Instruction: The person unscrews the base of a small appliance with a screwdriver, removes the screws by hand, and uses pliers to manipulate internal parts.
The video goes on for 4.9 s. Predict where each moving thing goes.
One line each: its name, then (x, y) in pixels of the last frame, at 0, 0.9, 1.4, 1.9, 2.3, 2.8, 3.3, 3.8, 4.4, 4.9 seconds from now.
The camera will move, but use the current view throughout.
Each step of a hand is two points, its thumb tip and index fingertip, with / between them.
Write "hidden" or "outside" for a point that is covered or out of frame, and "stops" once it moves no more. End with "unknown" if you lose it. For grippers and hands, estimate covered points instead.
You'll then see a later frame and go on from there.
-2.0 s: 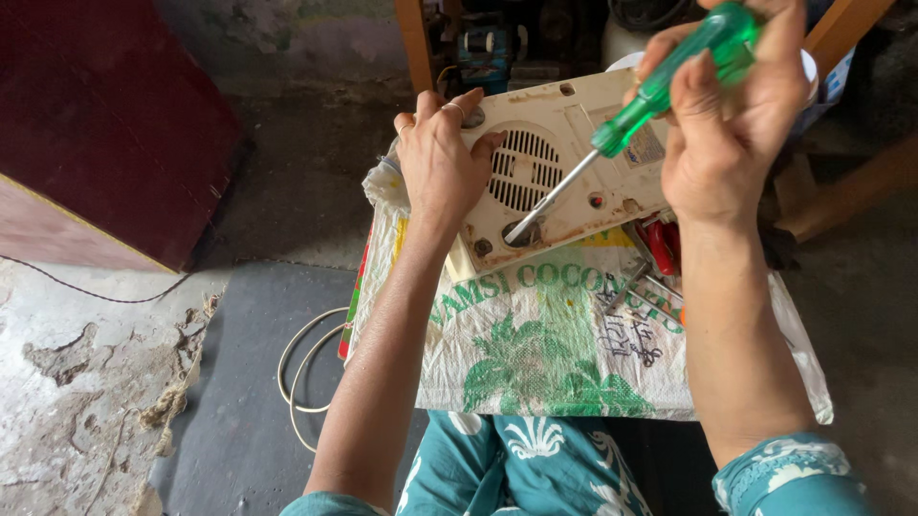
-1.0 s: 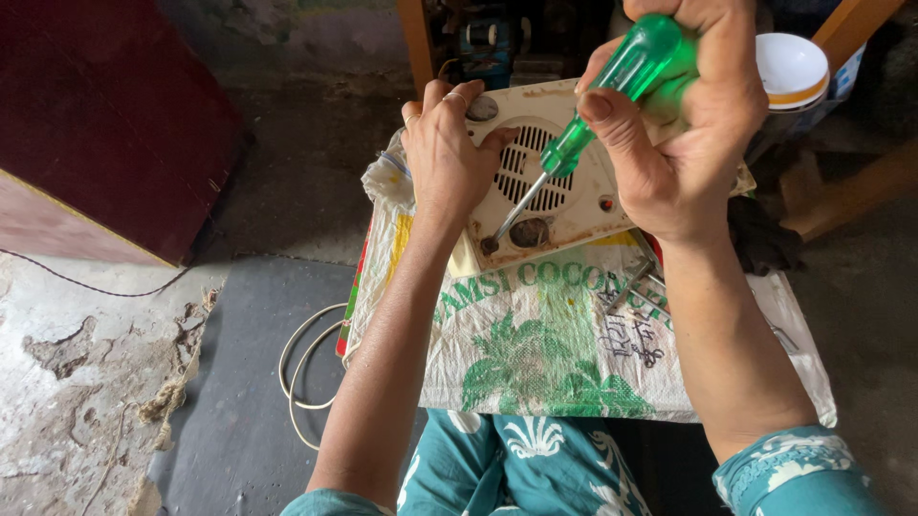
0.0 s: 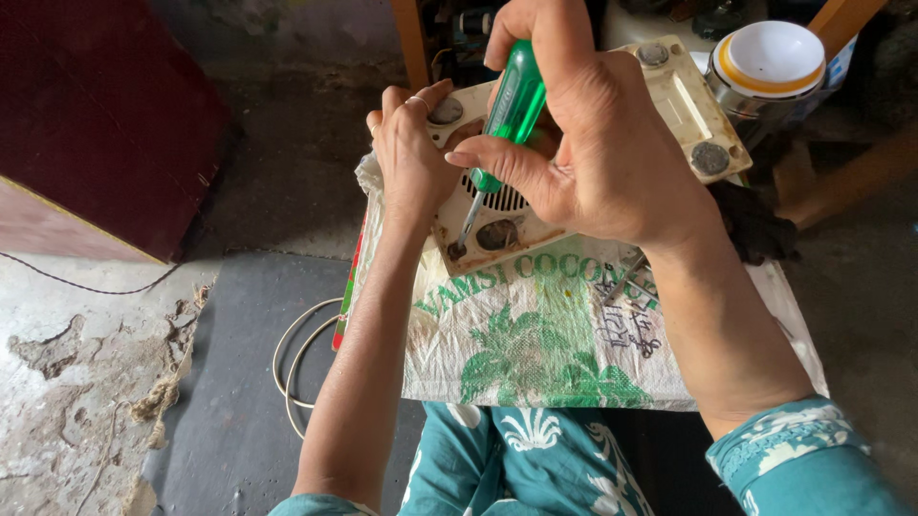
cream plastic mixer base: (567, 158) (573, 157) (564, 156) (572, 156) (574, 151) (573, 154) (572, 158) (561, 178) stops
green-handled screwdriver: (502, 136) (490, 141) (482, 233) (464, 234) (456, 264) (508, 197) (480, 235) (492, 187) (487, 190) (478, 209)
left hand: (466, 139)/(443, 84) (474, 124)/(455, 94) (466, 132)/(446, 84) (469, 125)/(444, 86) (460, 120)/(445, 87) (481, 124)/(455, 77) (463, 126)/(446, 93) (468, 129)/(445, 89) (466, 128)/(447, 86) (472, 124)/(447, 104)
right hand: (466, 162)/(510, 29) (440, 135)/(487, 84) (528, 46)/(520, 117) (465, 69)/(481, 142) (440, 159)/(493, 192) (514, 68)/(513, 82) (505, 74)/(529, 150) (424, 113)/(505, 21) (482, 173)/(481, 125) (462, 209)/(484, 148)

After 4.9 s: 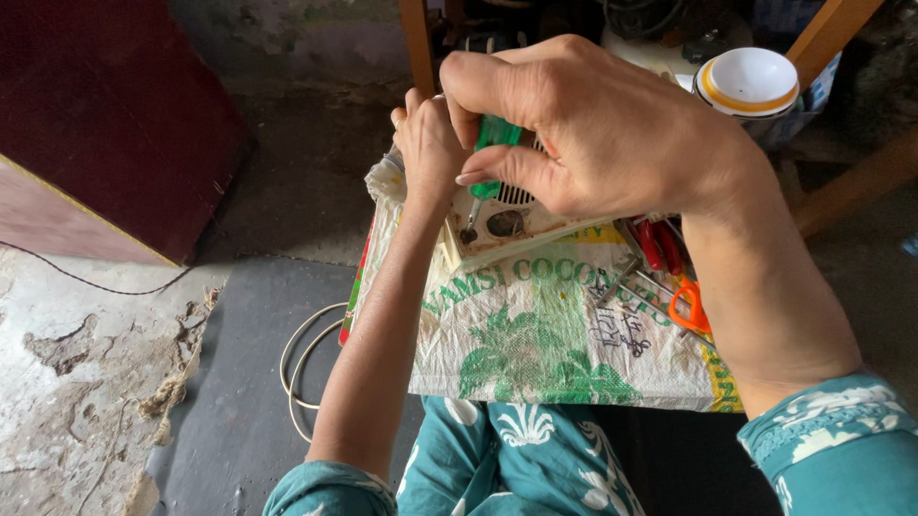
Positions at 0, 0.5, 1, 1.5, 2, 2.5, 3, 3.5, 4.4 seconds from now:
cream plastic mixer base: (559, 179) (564, 171) (575, 178) (588, 205) (587, 221) (565, 189) (575, 192) (560, 197) (543, 200)
green-handled screwdriver: (488, 179) (534, 164) (612, 289) (596, 284) (596, 284) (596, 284) (611, 294) (601, 275) (565, 242)
left hand: (482, 128)/(460, 109) (481, 135)/(455, 85) (493, 148)/(430, 97) (502, 192)/(469, 154) (493, 221)/(487, 169) (509, 215)/(507, 173) (515, 236)/(515, 193) (508, 281)/(517, 202) (534, 220)/(591, 135)
right hand: (473, 186)/(494, 134) (528, 119)/(556, 101) (630, 265)/(637, 273) (730, 239)/(694, 214) (683, 251)/(678, 217) (655, 202)/(622, 183) (593, 302)/(599, 279) (589, 312)/(595, 295) (553, 271)/(549, 265)

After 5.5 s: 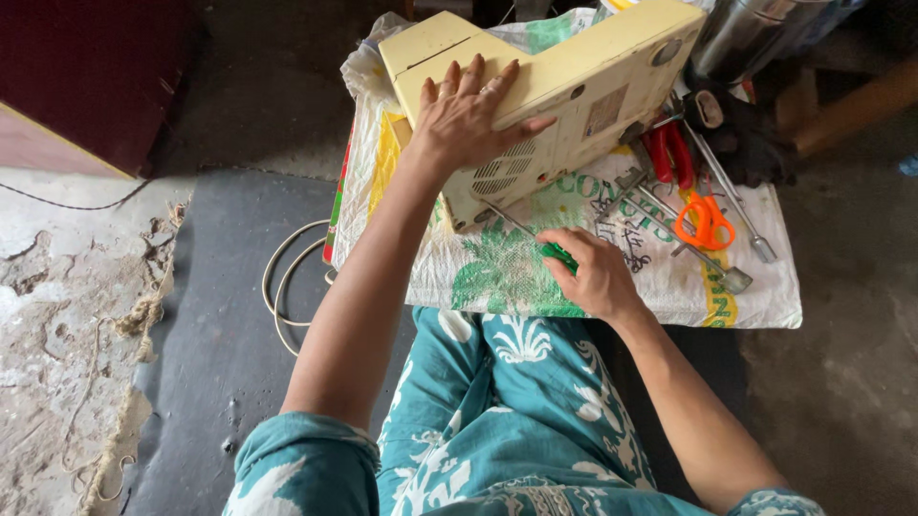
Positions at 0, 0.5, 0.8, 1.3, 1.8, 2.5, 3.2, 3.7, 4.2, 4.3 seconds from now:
cream plastic mixer base: (538, 107) (520, 133) (534, 116) (532, 117) (531, 117) (532, 118) (531, 116) (538, 118) stops
green-handled screwdriver: (545, 247) (540, 253) (525, 251) (511, 269) (503, 276) (506, 277) (509, 266) (517, 273) (508, 273) (495, 272)
left hand: (551, 132)/(510, 60) (530, 160)/(537, 64) (548, 145)/(553, 44) (548, 145)/(552, 45) (545, 144)/(549, 44) (543, 145)/(548, 45) (546, 143)/(548, 50) stops
right hand: (546, 259)/(542, 236) (554, 267)/(555, 245) (542, 267)/(541, 248) (531, 279)/(524, 280) (522, 285)/(517, 280) (520, 284)/(517, 285) (519, 286)/(521, 267) (527, 287)/(538, 278) (514, 282)/(528, 275) (511, 282)/(519, 276)

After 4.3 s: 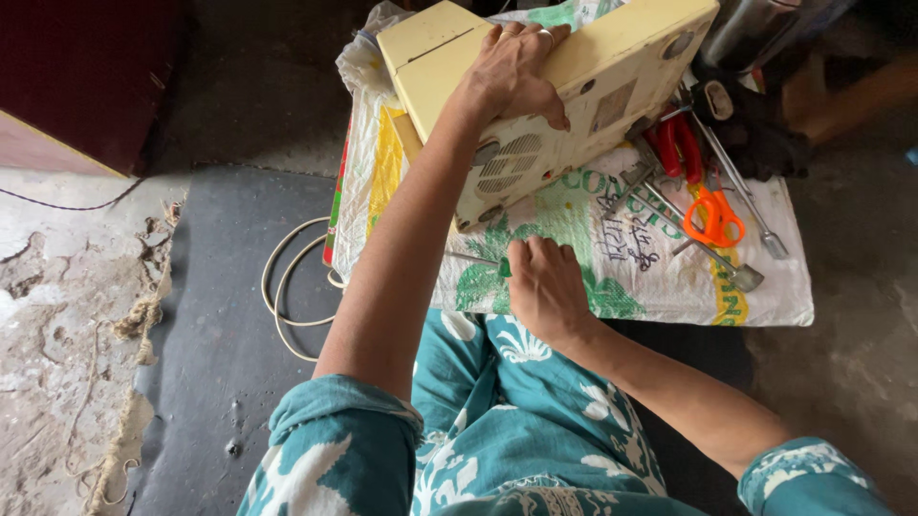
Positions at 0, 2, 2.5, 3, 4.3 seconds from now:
cream plastic mixer base: (545, 100) (501, 87) (499, 89) (497, 91) (486, 85)
green-handled screwdriver: (502, 265) (581, 219) stops
left hand: (557, 130)/(562, 31) (552, 60)/outside (545, 66)/(534, 8) (552, 65)/outside (514, 138)/(458, 47)
right hand: (517, 273)/(524, 268) (656, 35)/(665, 5) unknown

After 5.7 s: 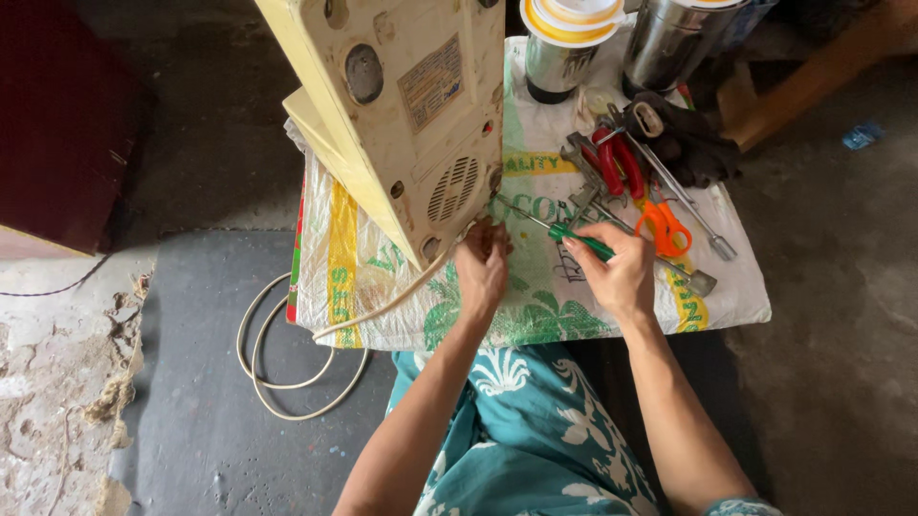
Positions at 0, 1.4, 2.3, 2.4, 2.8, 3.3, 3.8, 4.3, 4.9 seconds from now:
left hand: (507, 229)/(505, 218) (516, 205)/(515, 203) stops
right hand: (571, 239)/(574, 232) (567, 242)/(565, 247) stops

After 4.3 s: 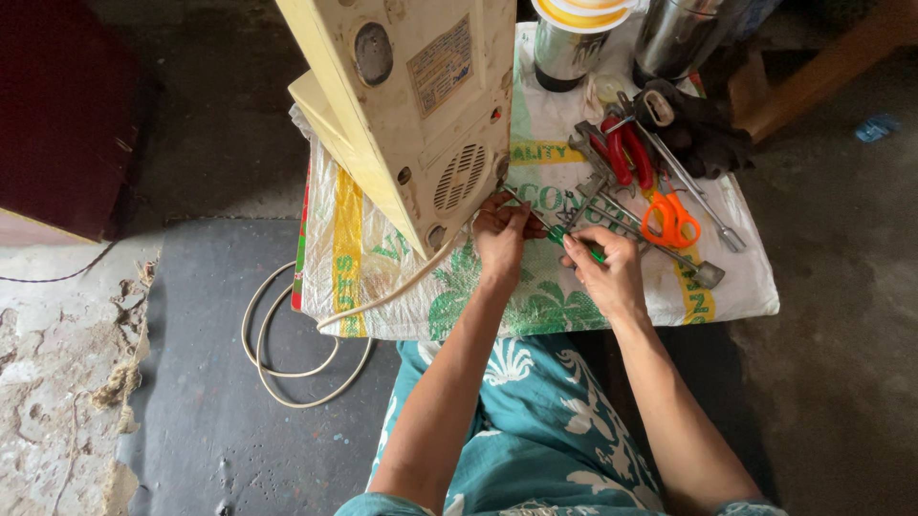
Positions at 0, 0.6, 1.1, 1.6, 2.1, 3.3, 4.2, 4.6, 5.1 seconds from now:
green-handled screwdriver: (556, 234) (554, 233) (553, 233) (554, 231) (551, 236) (549, 238) (549, 232) (599, 214) (599, 214)
left hand: (524, 202)/(516, 196) (524, 204)/(514, 195) (533, 197)/(526, 203) (522, 193)/(526, 201) (520, 196)/(523, 197) (522, 201)/(519, 196) (514, 210)/(507, 196) (483, 232)/(478, 209) (478, 233)/(477, 214)
right hand: (565, 241)/(563, 243) (566, 241)/(564, 243) (558, 245)/(566, 235) (564, 251)/(569, 239) (561, 240)/(561, 244) (553, 241)/(556, 245) (543, 239)/(561, 229) (505, 172)/(506, 182) (499, 181)/(504, 188)

